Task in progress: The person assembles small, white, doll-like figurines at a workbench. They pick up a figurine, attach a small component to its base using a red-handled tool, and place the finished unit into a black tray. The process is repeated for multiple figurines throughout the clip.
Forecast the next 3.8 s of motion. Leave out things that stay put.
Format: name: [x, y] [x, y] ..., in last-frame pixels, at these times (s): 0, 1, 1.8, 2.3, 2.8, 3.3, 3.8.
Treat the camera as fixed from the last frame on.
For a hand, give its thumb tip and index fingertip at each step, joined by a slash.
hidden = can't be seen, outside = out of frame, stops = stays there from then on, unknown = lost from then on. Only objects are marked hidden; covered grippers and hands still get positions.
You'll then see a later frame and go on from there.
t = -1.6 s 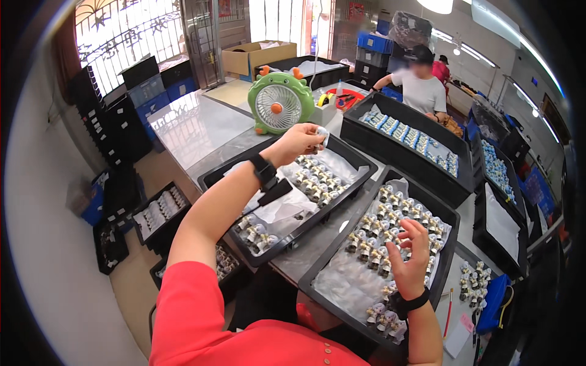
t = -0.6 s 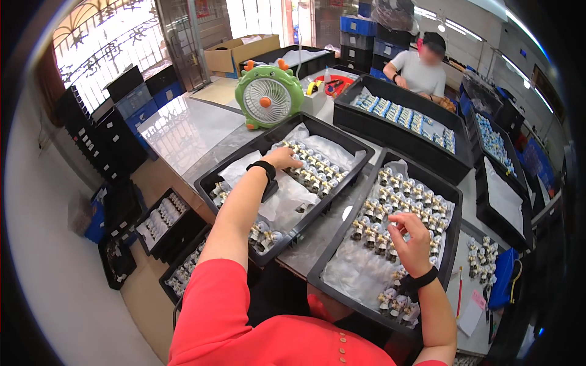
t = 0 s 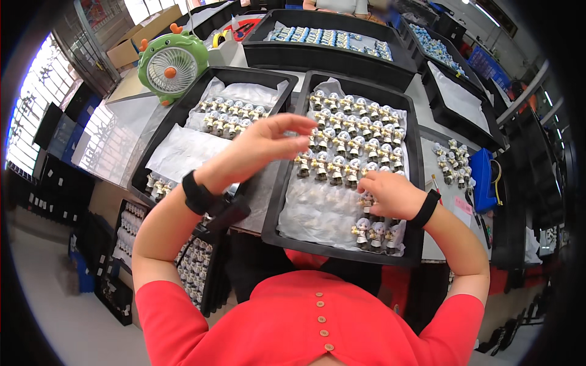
white doll figurine with gold trim: [366, 199] [329, 134] [336, 135] [336, 136] [330, 139] stops
left hand: [306, 140]/[314, 124] [330, 149]/[327, 121] [320, 136]/[321, 128] [318, 135]/[321, 131] [328, 144]/[339, 136] [320, 134]/[343, 135] [320, 134]/[343, 134]
right hand: [373, 205]/[363, 191] [336, 164]/[340, 123] [334, 172]/[340, 117] [332, 170]/[340, 120] [331, 170]/[332, 126] [328, 176]/[339, 123] [329, 177]/[337, 125]

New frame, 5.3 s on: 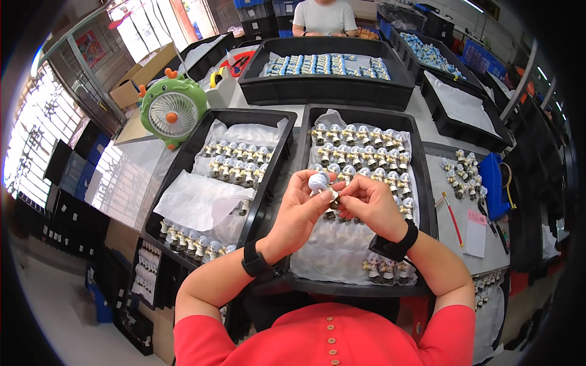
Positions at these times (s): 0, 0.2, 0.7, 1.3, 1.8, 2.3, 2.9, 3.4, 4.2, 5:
white doll figurine with gold trim: [323, 188] [324, 191] [331, 194] [331, 196] [318, 181] stops
black-handled craft knife: hidden hidden [438, 224] [449, 209] [376, 182] [341, 198] stops
left hand: [329, 193]/[321, 173] [329, 194]/[321, 175] [330, 197]/[332, 182] [330, 199]/[338, 180] [319, 182]/[320, 165] [318, 181]/[315, 163] [321, 182]/[317, 165] stops
right hand: [342, 198]/[344, 198] [341, 199]/[343, 199] [458, 183]/[457, 188] [454, 223]/[456, 218] [386, 188]/[373, 167] [347, 207]/[334, 185] [348, 207]/[335, 187] [348, 208]/[336, 189] stops

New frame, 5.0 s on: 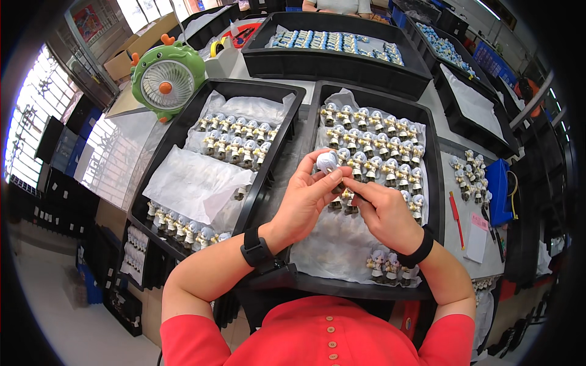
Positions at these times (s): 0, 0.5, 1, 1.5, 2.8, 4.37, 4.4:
white doll figurine with gold trim: [330, 168] [329, 169] [330, 168] [330, 168] [342, 170] stops
left hand: [335, 170]/[332, 152] [335, 170]/[332, 152] [335, 171]/[332, 152] [334, 169]/[333, 153] [340, 168]/[348, 151] stops
right hand: [360, 203]/[349, 182] [361, 203]/[349, 182] [365, 201]/[349, 181] [364, 200]/[350, 178] [368, 206]/[354, 187] stops

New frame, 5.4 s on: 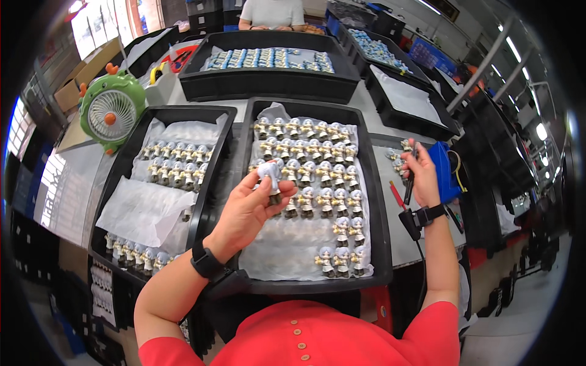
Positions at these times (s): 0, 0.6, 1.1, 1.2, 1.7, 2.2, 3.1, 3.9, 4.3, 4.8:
white doll figurine with gold trim: [270, 179] [279, 183] [260, 185] [258, 184] [245, 184] [250, 184] [128, 144] [139, 159] [144, 154] [138, 155]
black-handled craft knife: [410, 178] [439, 205] stops
red-handled brush: hidden [400, 202] [424, 172] [419, 157] [334, 176] [334, 182] [414, 179] [397, 210] stops
left hand: [265, 177]/[275, 165] [266, 180]/[275, 167] [257, 171]/[277, 168] [256, 170]/[276, 168] [255, 170]/[263, 170] [260, 173]/[268, 171] [145, 140]/[144, 131] [153, 165]/[148, 159] [152, 165]/[151, 155] [148, 155]/[143, 136]
right hand: [406, 155]/[405, 141] [404, 205]/[408, 199] [430, 150]/[407, 135] [430, 144]/[383, 137] [299, 186]/[296, 181] [293, 189]/[293, 185] [408, 192]/[410, 197] [399, 207]/[403, 204] [407, 190]/[404, 182] outside

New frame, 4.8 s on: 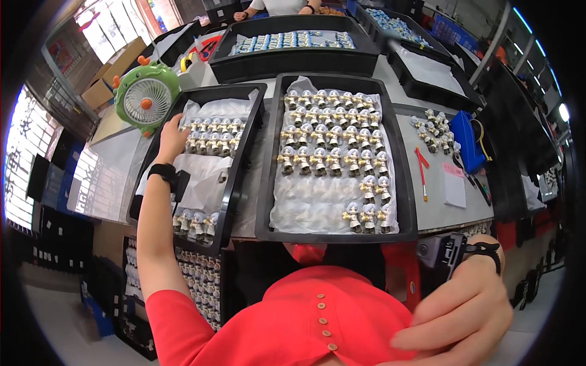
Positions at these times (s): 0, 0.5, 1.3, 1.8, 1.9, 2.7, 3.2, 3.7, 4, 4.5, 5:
white doll figurine with gold trim: [353, 217] [354, 212] [303, 130] [309, 128] [305, 126] stops
left hand: [187, 131]/[182, 115] [350, 215]/[351, 200] [309, 139]/[301, 120] [303, 138]/[303, 115] [298, 132]/[301, 113] [295, 129]/[304, 115] [294, 129]/[302, 116] stops
right hand: [413, 361]/outside [377, 167]/[366, 157] [317, 127]/[309, 120] [320, 142]/[322, 125] [318, 147]/[319, 126] [311, 160]/[324, 137] [312, 156]/[320, 132] [316, 153]/[324, 136] [318, 148]/[327, 130] [321, 147]/[316, 122] [317, 152]/[314, 121]

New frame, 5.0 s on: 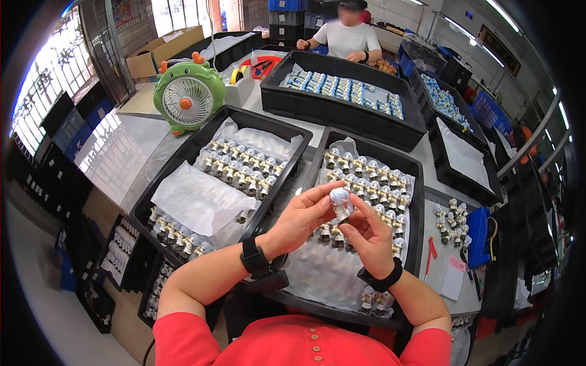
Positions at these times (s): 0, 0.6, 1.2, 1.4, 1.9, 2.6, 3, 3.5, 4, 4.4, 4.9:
white doll figurine with gold trim: [341, 203] [341, 207] [343, 208] [343, 209] [340, 210] [339, 229] [341, 228] [340, 229] [341, 226] stops
small flat red strip: [433, 249] [433, 249] [433, 249] [433, 249] [433, 249] [433, 249] [429, 243] [417, 203] [368, 214] [369, 219] [359, 219]
left hand: [330, 197]/[342, 182] [331, 200]/[345, 191] [334, 202]/[347, 197] [335, 204]/[347, 196] [334, 204]/[346, 197] [337, 219]/[347, 217] [339, 220]/[350, 216] [340, 221]/[353, 215] [342, 218]/[353, 215] stops
right hand: [344, 228]/[352, 196] [340, 231]/[350, 198] [340, 231]/[349, 202] [338, 233]/[349, 202] [335, 234]/[348, 205] [444, 243]/[444, 243] [430, 248]/[435, 247] [420, 206]/[415, 206] [363, 208]/[366, 212] [360, 212]/[365, 217] [355, 227]/[358, 217]

